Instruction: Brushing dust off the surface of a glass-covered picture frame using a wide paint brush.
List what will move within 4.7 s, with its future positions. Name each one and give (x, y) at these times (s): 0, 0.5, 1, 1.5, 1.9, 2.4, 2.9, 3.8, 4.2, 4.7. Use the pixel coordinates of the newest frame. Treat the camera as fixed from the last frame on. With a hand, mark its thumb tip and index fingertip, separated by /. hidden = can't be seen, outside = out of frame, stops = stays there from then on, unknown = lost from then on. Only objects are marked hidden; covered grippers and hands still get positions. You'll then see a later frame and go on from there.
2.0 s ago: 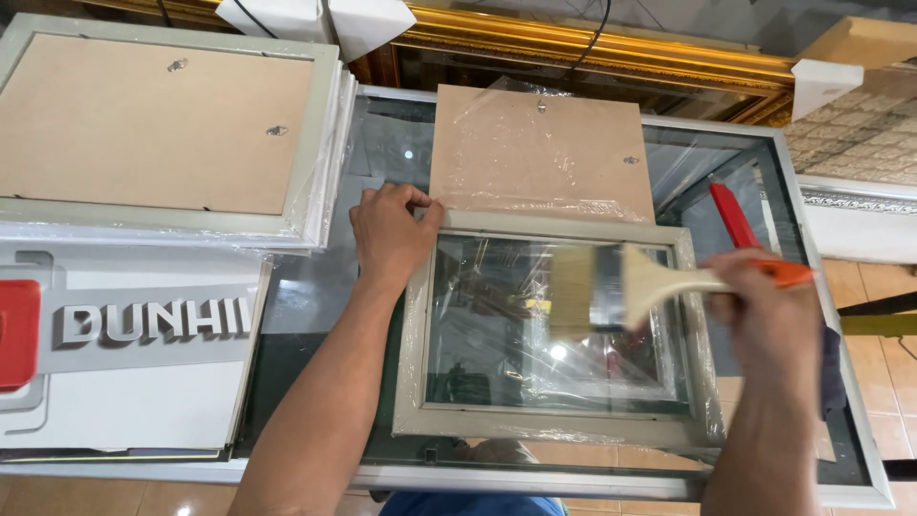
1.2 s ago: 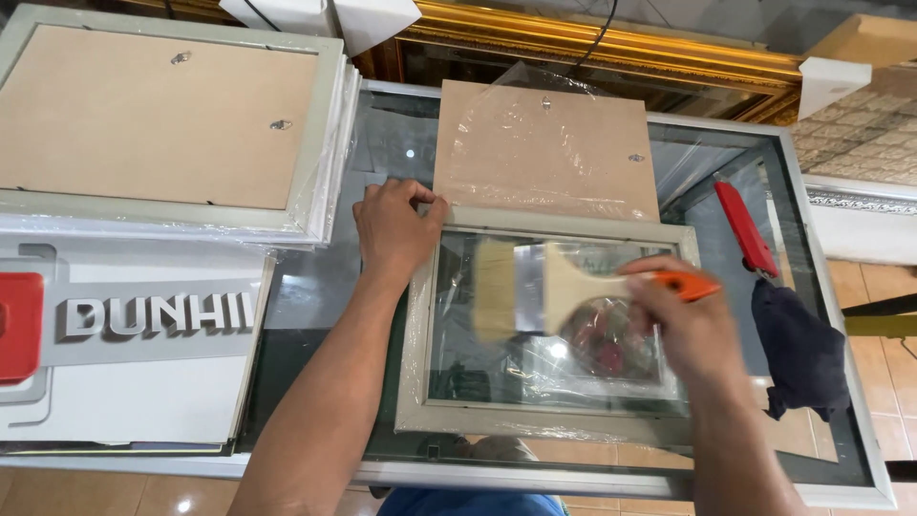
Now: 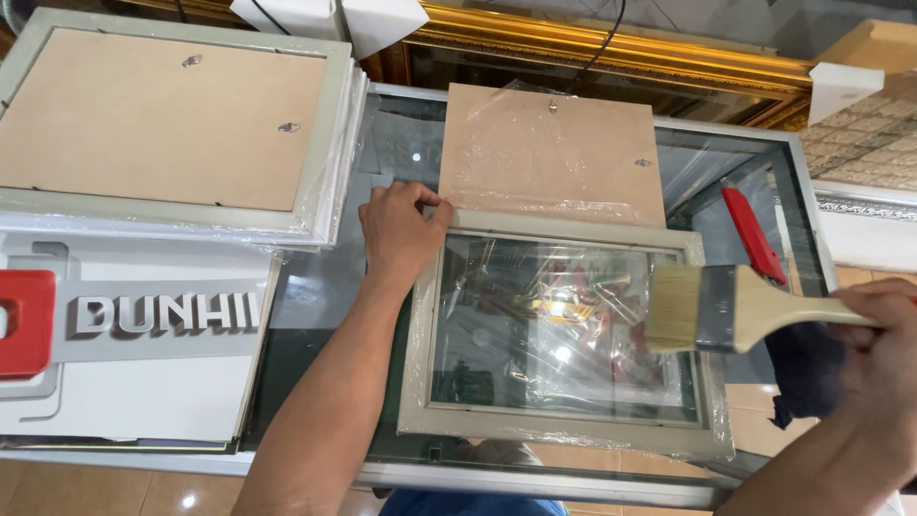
wide paint brush with orange-tipped handle: (757, 308) (654, 320) (527, 330) (635, 311) (712, 318) (531, 323) (607, 292) (598, 296) (736, 275) (692, 312)
right hand: (862, 298)/(855, 297) (745, 297)/(732, 291) (591, 326)/(575, 311) (713, 285)/(705, 282) (815, 288)/(807, 291) (598, 323)/(583, 306) (681, 280)/(669, 275) (671, 291)/(659, 282) (774, 268)/(793, 244) (685, 339)/(674, 308)

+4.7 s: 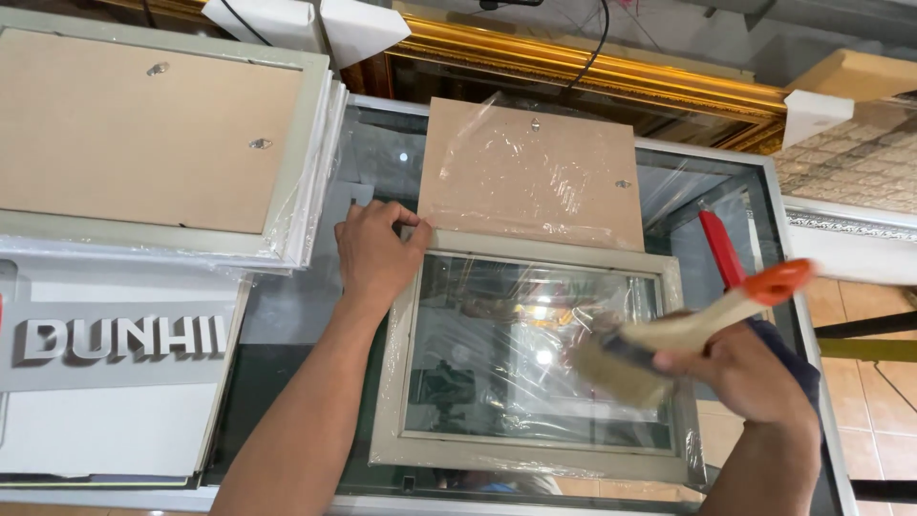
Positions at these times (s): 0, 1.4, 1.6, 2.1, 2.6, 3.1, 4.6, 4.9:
wide paint brush with orange-tipped handle: (671, 335) (565, 335) (576, 465) (505, 474) (467, 411) (512, 361) (566, 273) (390, 268)
left hand: (425, 227)/(415, 234) (443, 239)/(419, 228) (445, 240)/(418, 233) (446, 244)/(417, 236) (413, 230)/(419, 215) (487, 260)/(523, 276) (573, 286)/(584, 259) (398, 284)/(405, 254)
right hand: (663, 363)/(652, 329) (572, 350)/(545, 323) (587, 493)/(546, 463) (541, 497)/(484, 483) (481, 421)/(437, 394) (510, 368)/(518, 314) (682, 258)/(655, 243) (682, 262)/(655, 251)

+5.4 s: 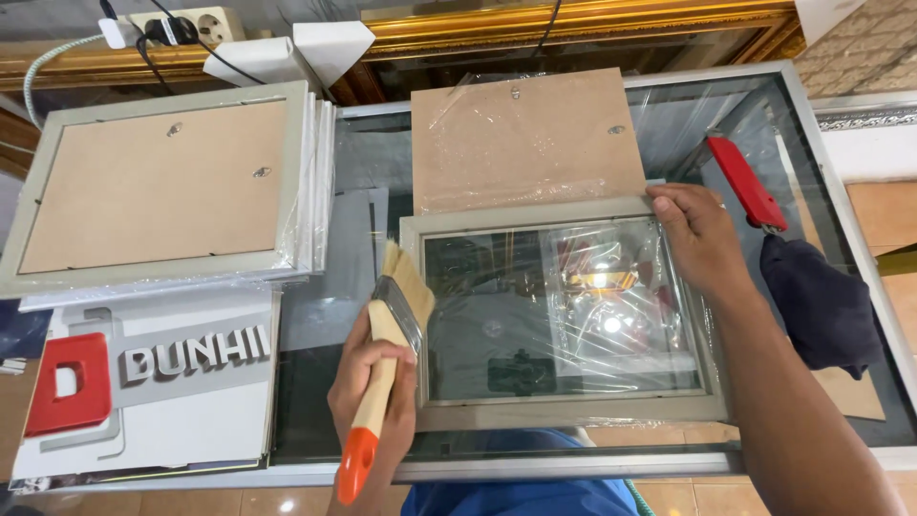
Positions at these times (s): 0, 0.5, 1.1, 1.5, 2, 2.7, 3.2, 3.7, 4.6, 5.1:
wide paint brush with orange-tipped handle: (388, 338) (426, 427) (623, 237) (376, 312) (489, 286) (448, 297) (492, 320) (578, 304) (451, 158) (518, 142)
left hand: (415, 363)/(407, 362) (428, 446)/(416, 429) (647, 247)/(640, 222) (392, 320)/(390, 297) (504, 300)/(495, 274) (454, 310)/(462, 284) (499, 332)/(496, 305) (583, 321)/(593, 292) (456, 179)/(447, 162) (521, 163)/(513, 139)
right hand: (658, 205)/(651, 196) (659, 199)/(649, 195) (680, 187)/(654, 177) (672, 192)/(654, 181) (700, 180)/(656, 175) (687, 184)/(653, 178) (694, 180)/(653, 177) (699, 173)/(653, 173) (680, 186)/(650, 178) (679, 184)/(649, 177)

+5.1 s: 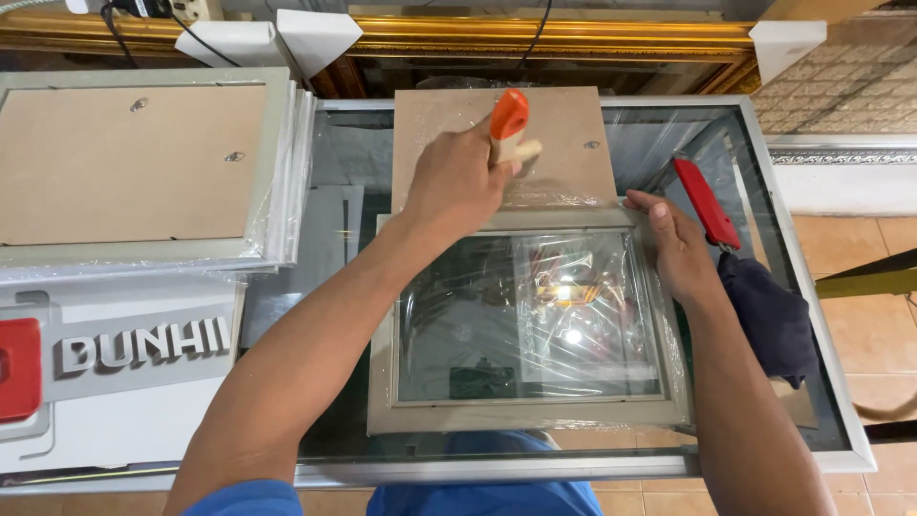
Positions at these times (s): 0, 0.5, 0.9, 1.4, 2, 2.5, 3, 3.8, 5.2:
wide paint brush with orange-tipped handle: (512, 151) (560, 161) (580, 228) (636, 282) (488, 206) (411, 268) (430, 376) (512, 348) (691, 309)
left hand: (514, 171)/(506, 148) (564, 180)/(548, 174) (589, 241)/(583, 227) (647, 293)/(651, 279) (501, 211)/(494, 192) (428, 276)/(442, 268) (417, 394)/(460, 387) (470, 329)/(474, 321) (382, 243)/(376, 221)
right hand: (659, 202)/(630, 194) (656, 204)/(627, 195) (664, 199)/(630, 193) (721, 186)/(648, 174) (669, 198)/(639, 185) (654, 210)/(633, 192) (657, 212)/(638, 199) (534, 316)/(526, 308) (698, 310)/(687, 293)

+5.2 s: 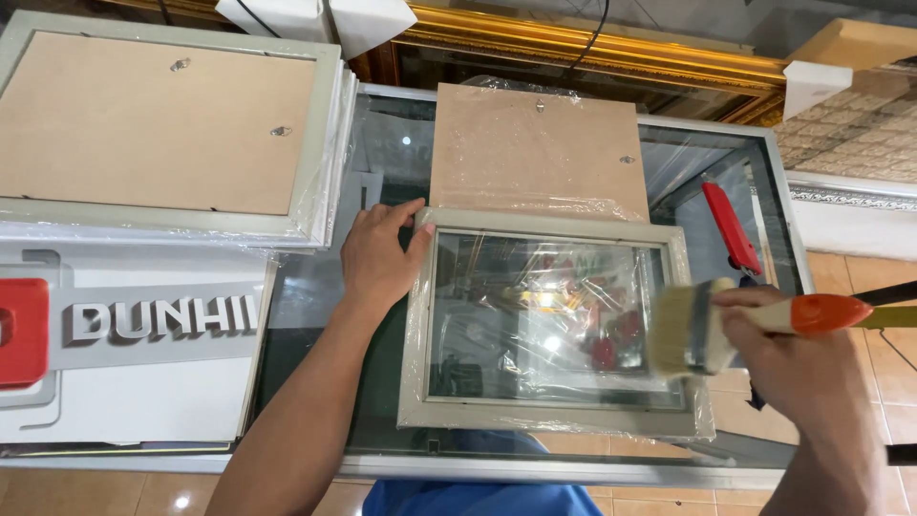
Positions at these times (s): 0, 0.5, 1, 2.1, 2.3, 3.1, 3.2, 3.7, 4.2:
wide paint brush with orange-tipped handle: (728, 324) (521, 377) (727, 303) (562, 266) (539, 415) (549, 344) (557, 317) (562, 357) (606, 317)
left hand: (425, 229)/(419, 205) (433, 233)/(418, 205) (432, 235)/(418, 204) (436, 230)/(421, 207) (436, 231)/(422, 207) (482, 244)/(471, 201) (565, 340)/(557, 248) (585, 391)/(585, 373) (610, 335)/(630, 314)
right hand: (736, 325)/(724, 308) (515, 385)/(508, 363) (731, 333)/(729, 291) (558, 286)/(537, 256) (557, 437)/(513, 419) (559, 372)/(550, 327) (559, 349)/(552, 317) (666, 229)/(665, 211) (681, 223)/(655, 223)

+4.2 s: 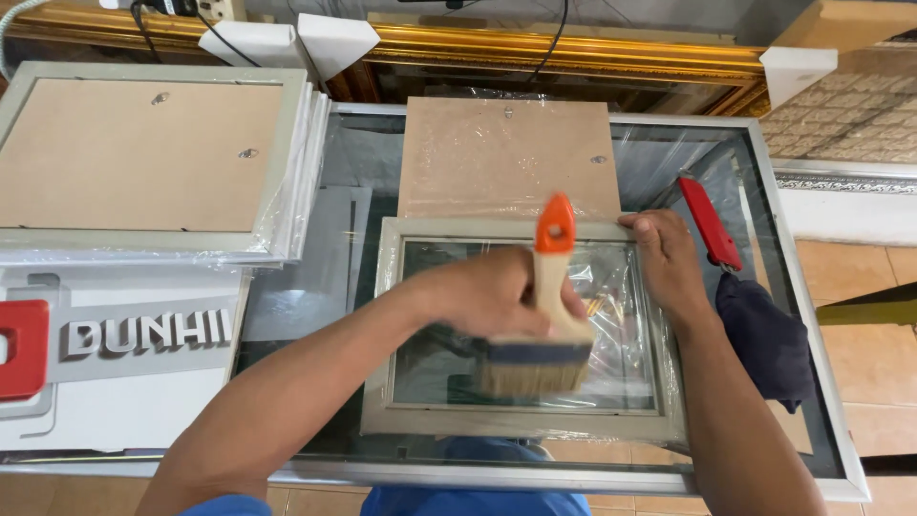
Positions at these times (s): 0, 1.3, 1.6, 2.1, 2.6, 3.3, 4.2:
wide paint brush with orange-tipped handle: (545, 318) (606, 205) (550, 222) (390, 250) (406, 432) (468, 245) (428, 309)
left hand: (545, 335)/(572, 314) (616, 210)/(616, 187) (561, 228)/(561, 206) (393, 259)/(408, 239) (404, 450)/(425, 425) (386, 173)/(391, 165) (409, 202)/(392, 223)
right hand: (644, 219)/(621, 220) (684, 200)/(637, 195) (662, 209)/(633, 202) (659, 210)/(632, 204) (657, 212)/(637, 208) (445, 262)/(447, 193) (422, 315)/(413, 284)

